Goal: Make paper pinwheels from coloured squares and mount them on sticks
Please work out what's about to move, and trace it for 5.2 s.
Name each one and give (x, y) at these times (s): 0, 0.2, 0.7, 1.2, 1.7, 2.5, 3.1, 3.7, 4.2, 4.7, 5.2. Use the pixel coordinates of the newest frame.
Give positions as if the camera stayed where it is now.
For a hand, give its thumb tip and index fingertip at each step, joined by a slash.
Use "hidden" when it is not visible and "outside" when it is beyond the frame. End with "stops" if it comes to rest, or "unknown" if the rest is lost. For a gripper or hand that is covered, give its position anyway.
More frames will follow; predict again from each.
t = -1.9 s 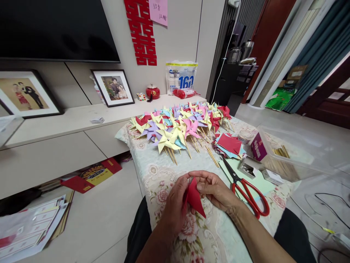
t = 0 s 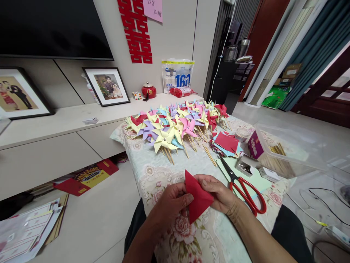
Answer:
red pinwheel paper square: (196, 197) (197, 197) (196, 196) (196, 197) (195, 196) (193, 192) (197, 186) (196, 190) (194, 176) (195, 183) (192, 170)
left hand: (197, 196)/(196, 199) (196, 197)/(195, 200) (195, 197)/(194, 200) (195, 198)/(197, 199) (192, 193)/(190, 192) (189, 191)/(172, 170) (197, 185)/(192, 176) (195, 181)/(191, 171) (192, 176)/(186, 173) (197, 180)/(198, 174) (195, 166)/(193, 165)
right hand: (201, 183)/(192, 184) (201, 183)/(192, 184) (203, 187)/(190, 182) (201, 185)/(190, 185) (198, 194)/(189, 180) (198, 190)/(191, 169) (198, 182)/(196, 165) (198, 185)/(194, 165) (201, 178)/(201, 160) (201, 176)/(202, 159) (209, 173)/(207, 170)

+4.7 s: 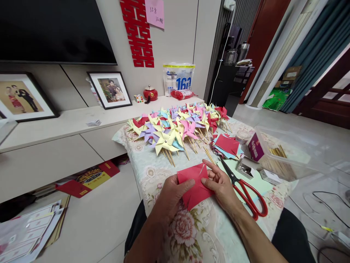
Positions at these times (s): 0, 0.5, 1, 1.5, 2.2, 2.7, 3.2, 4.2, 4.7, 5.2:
red pinwheel paper square: (195, 184) (193, 171) (193, 168) (192, 167) (192, 168) (199, 169) (199, 173) (200, 183) (192, 171) (190, 170)
left hand: (198, 181)/(199, 175) (195, 167)/(194, 166) (195, 165)/(193, 165) (193, 165)/(190, 164) (193, 165)/(191, 167) (199, 167)/(198, 165) unknown
right hand: (202, 178)/(203, 160) (209, 175)/(208, 172) (206, 178)/(198, 175) (204, 180)/(197, 179) (204, 180)/(197, 181) (210, 171)/(213, 158) (210, 182)/(211, 155) (204, 178)/(205, 156) (207, 176)/(204, 173) (204, 183)/(196, 182)

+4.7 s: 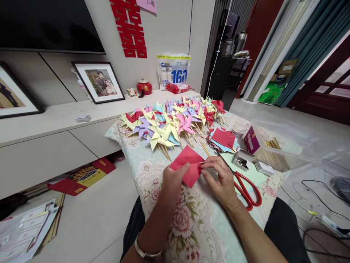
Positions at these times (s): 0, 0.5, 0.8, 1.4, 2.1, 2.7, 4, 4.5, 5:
red pinwheel paper square: (189, 165) (186, 165) (188, 165) (189, 167) (191, 169) (190, 169) (195, 182) (197, 182) (200, 173)
left hand: (194, 163)/(191, 161) (192, 162)/(189, 162) (192, 167)/(190, 165) (192, 172)/(191, 169) (192, 174)/(192, 171) (192, 173)/(192, 175) (191, 182)/(187, 181) (199, 183)/(196, 175) (197, 164)/(193, 163)
right hand: (204, 170)/(201, 167) (200, 177)/(193, 176) (196, 178)/(193, 179) (198, 175)/(198, 180) (200, 173)/(198, 178) (200, 173)/(198, 178) (195, 181)/(194, 156) (197, 182)/(194, 155) (200, 176)/(201, 152)

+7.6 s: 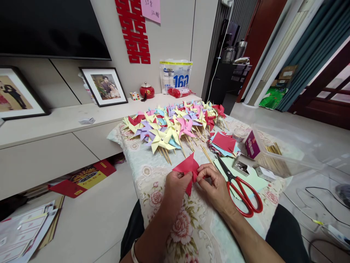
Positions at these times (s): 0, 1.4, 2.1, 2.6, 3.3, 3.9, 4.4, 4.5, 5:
red pinwheel paper square: (189, 170) (192, 183) (194, 190) (196, 189) (199, 178) (190, 173) (186, 168) stops
left hand: (194, 173)/(193, 177) (190, 185)/(190, 183) (188, 193)/(185, 187) (194, 185)/(194, 175) (200, 177)/(195, 181) (192, 171)/(189, 174) (188, 167)/(182, 175) (188, 168)/(182, 175) (191, 171)/(185, 177)
right hand: (198, 177)/(198, 182) (208, 168)/(202, 158) (193, 190)/(190, 164) (196, 188)/(192, 162) (200, 177)/(202, 156) (203, 172)/(206, 159) (194, 185)/(188, 186) (193, 185)/(189, 187) (195, 183)/(194, 187)

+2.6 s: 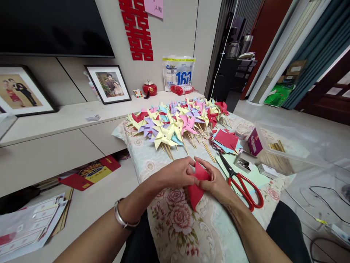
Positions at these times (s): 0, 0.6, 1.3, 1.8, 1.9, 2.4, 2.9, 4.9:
red pinwheel paper square: (197, 183) (200, 173) (192, 168) (188, 163) (188, 164) (190, 165) (193, 167) hidden
left hand: (195, 180)/(195, 170) (202, 172)/(197, 176) (193, 166)/(191, 169) (189, 163)/(184, 170) (190, 163)/(184, 170) (192, 166)/(187, 172) (194, 168)/(190, 173) unknown
right hand: (197, 183)/(194, 157) (201, 172)/(203, 152) (204, 168)/(207, 155) (195, 180)/(190, 180) (194, 180)/(191, 181) (197, 178)/(195, 182) (199, 175)/(199, 180) (203, 171)/(200, 155)

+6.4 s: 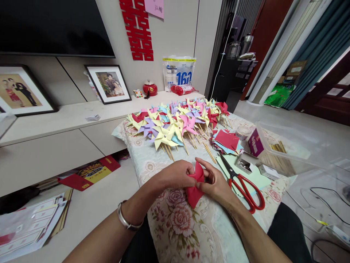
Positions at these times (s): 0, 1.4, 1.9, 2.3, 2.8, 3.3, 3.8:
red pinwheel paper square: (196, 183) (198, 177) (185, 164) (187, 166) (192, 169) (194, 171) (195, 171)
left hand: (193, 183)/(190, 181) (202, 178)/(201, 177) (187, 164)/(182, 170) (189, 166)/(184, 173) (195, 171)/(194, 175) (197, 174)/(196, 176) (199, 175)/(197, 177)
right hand: (197, 185)/(195, 159) (199, 177)/(199, 157) (200, 179)/(193, 176) (197, 180)/(193, 182) (199, 177)/(198, 181) stops

